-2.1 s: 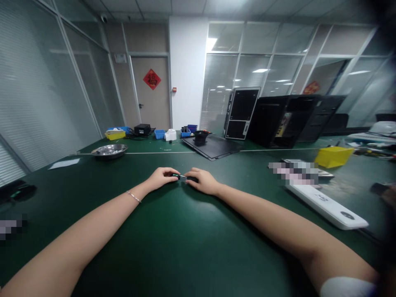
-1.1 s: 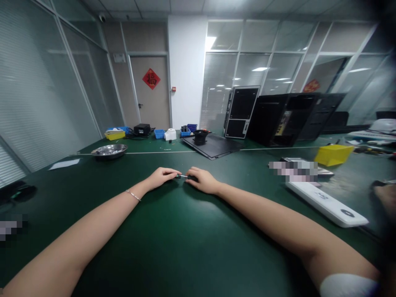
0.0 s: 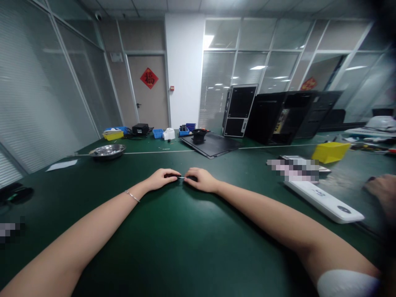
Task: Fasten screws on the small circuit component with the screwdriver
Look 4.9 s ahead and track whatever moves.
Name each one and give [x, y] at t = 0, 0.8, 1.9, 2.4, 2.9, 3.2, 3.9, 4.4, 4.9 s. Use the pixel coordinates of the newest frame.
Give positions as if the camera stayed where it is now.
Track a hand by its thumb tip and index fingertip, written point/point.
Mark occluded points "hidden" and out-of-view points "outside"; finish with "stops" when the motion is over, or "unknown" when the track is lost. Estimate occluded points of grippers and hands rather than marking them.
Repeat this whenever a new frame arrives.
left hand: [178, 178]/[181, 176] [178, 180]/[181, 176] [175, 171]/[179, 168] [176, 176]/[174, 172] [176, 176]/[175, 174] [177, 176]/[178, 173] stops

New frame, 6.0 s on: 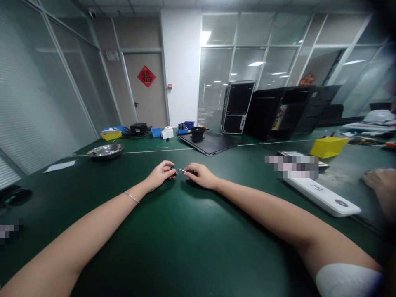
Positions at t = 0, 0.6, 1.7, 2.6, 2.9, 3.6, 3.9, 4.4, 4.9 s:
small screwdriver: [189, 172] [189, 171] [190, 170] [188, 173] [186, 174] [185, 176] [185, 177] [184, 177] [184, 180]
left hand: [177, 171]/[175, 166] [182, 178]/[181, 177] [181, 184]/[181, 176] [179, 182]/[180, 172] [180, 183]/[181, 173] [178, 179]/[181, 171] [177, 177]/[181, 170] stops
right hand: [184, 174]/[183, 174] [185, 173]/[184, 174] [185, 172]/[184, 173] [183, 178]/[182, 173] [182, 178]/[181, 173] [181, 180]/[176, 173] [182, 182]/[175, 173] [182, 181]/[175, 174] [183, 183]/[175, 178]

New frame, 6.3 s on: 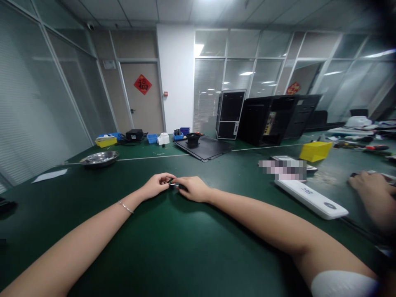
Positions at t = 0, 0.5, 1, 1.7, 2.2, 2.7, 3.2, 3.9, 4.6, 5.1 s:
small screwdriver: [180, 186] [181, 185] [180, 183] [182, 181] [182, 182] [182, 182] [183, 180] [183, 181] [183, 180] [184, 177]
left hand: [170, 185]/[176, 180] [172, 185]/[177, 180] [171, 183]/[173, 179] [171, 179]/[171, 176] [172, 183]/[172, 178] [174, 185]/[175, 179] [175, 181]/[176, 176] [176, 181]/[177, 177] [174, 178]/[171, 174] [175, 178]/[176, 173]
right hand: [179, 189]/[172, 184] [180, 188]/[173, 184] [176, 187]/[174, 180] [178, 182]/[180, 183] [179, 181]/[180, 183] [179, 182]/[182, 186] [180, 179]/[183, 184] [179, 181]/[180, 185] [179, 180]/[181, 184] [181, 176]/[181, 181]

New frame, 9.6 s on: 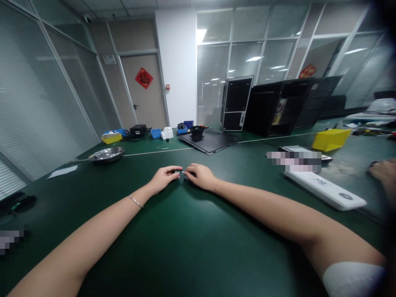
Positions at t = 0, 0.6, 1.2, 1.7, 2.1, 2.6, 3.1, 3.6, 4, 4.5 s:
small black circuit component: [178, 173] [179, 174] [179, 174] [179, 174] [180, 175] [178, 174] [179, 180] [179, 183] [176, 183] [176, 174]
left hand: [181, 174]/[183, 169] [180, 174]/[182, 171] [180, 174]/[182, 171] [180, 174]/[182, 170] [180, 175]/[182, 171] [180, 173]/[181, 170] [184, 175]/[183, 179] [185, 177]/[185, 180] [180, 193]/[181, 181] [176, 173]/[178, 169]

